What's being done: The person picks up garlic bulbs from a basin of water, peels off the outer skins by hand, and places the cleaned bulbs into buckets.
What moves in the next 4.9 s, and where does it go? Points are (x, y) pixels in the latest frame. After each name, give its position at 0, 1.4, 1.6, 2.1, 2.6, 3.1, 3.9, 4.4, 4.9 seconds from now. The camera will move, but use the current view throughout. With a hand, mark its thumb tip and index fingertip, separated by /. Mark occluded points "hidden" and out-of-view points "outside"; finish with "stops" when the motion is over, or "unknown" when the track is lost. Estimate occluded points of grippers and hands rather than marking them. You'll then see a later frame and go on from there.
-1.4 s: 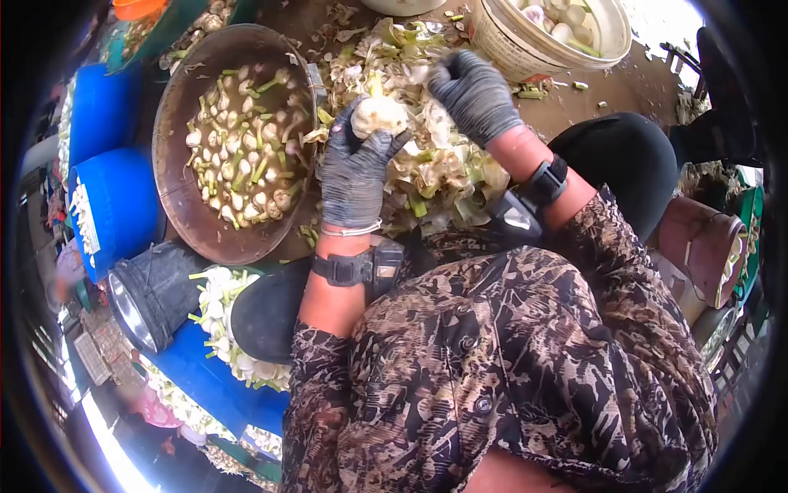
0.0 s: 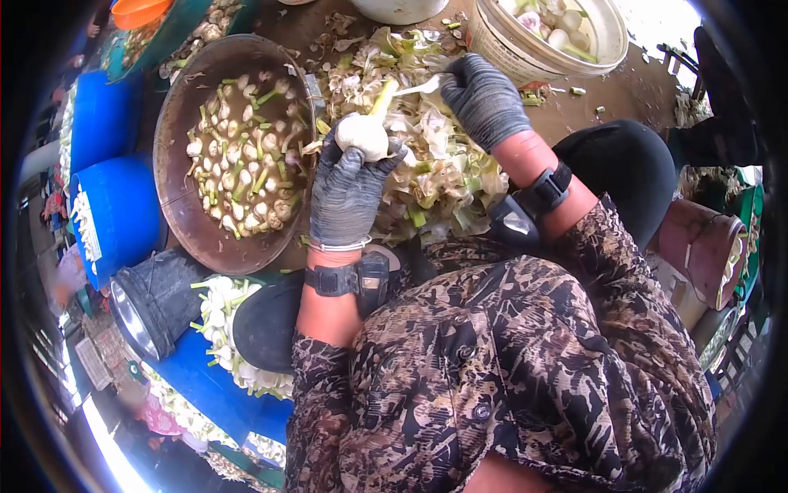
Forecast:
large white garlic bulb with green stem: (363, 133) (388, 145) (374, 146) (404, 139) (429, 68) hidden hidden hidden hidden
small garlic bulb with thin stem: hidden hidden hidden hidden hidden hidden hidden (287, 68) (375, 98)
left hand: (357, 148)/(359, 117) (401, 174)/(384, 124) (391, 148)/(384, 130) (404, 157)/(399, 116) (409, 44)/(428, 39) outside (295, 114)/(301, 114) (294, 69)/(279, 58) (399, 108)/(362, 77)
right hand: (446, 77)/(453, 70) (402, 124)/(409, 126) (395, 149)/(406, 135) (428, 99)/(438, 104) (425, 171)/(424, 152) (407, 169)/(406, 146) (394, 156)/(396, 141) (392, 100)/(394, 77) (409, 88)/(415, 81)

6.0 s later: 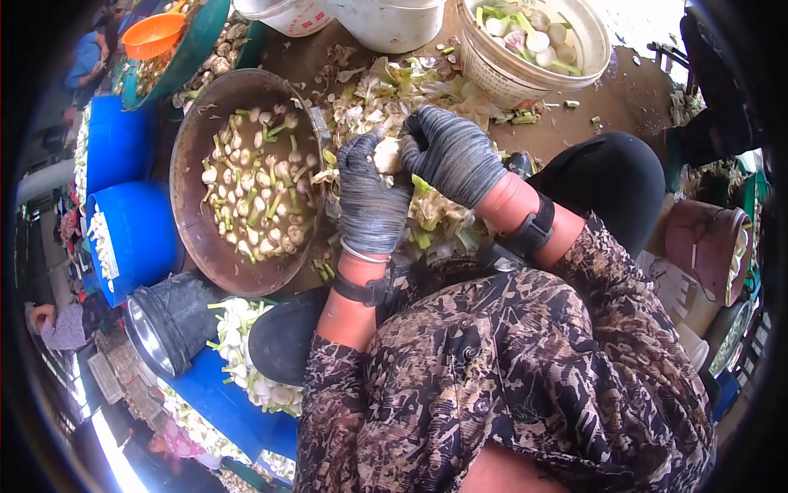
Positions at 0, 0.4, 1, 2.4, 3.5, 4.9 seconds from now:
small garlic bulb with thin stem: (388, 155) (371, 167) (388, 174) (373, 121) hidden hidden
left hand: (398, 165)/(377, 127) (386, 182)/(367, 138) (398, 177)/(385, 138) (358, 107)/(370, 96) (300, 123)/(299, 117) (377, 181)/(351, 142)
right hand: (406, 137)/(416, 132) (449, 97)/(450, 83) (395, 159)/(409, 153) (425, 202)/(428, 186) (380, 188)/(386, 176) (415, 126)/(424, 124)

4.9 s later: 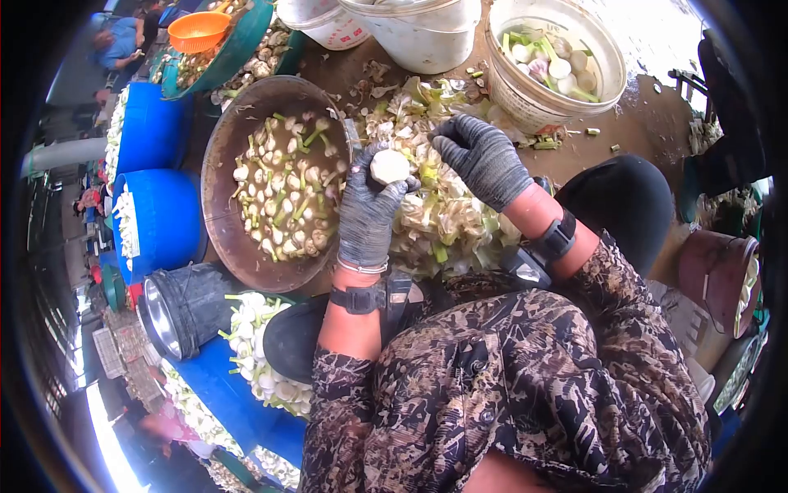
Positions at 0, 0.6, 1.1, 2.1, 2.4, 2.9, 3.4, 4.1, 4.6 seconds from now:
white garlic bulb with green stem: (390, 168) (408, 169) (397, 183) (410, 211) (391, 179) (370, 147) (327, 133) hidden hidden
left hand: (405, 179)/(385, 145) (414, 182)/(398, 148) (399, 177)/(398, 158) (410, 218)/(410, 181) (395, 205)/(380, 142) (358, 146)/(371, 124) (319, 124)/(339, 124) (279, 168)/(292, 169) (306, 172)/(306, 174)
right hand: (440, 136)/(448, 135) (434, 152)/(438, 155) (411, 180)/(421, 172) (417, 193)/(425, 192) (403, 183)/(408, 182) (381, 143)/(378, 151) (389, 175)/(393, 175) (462, 48)/(472, 60) (444, 71)/(441, 59)

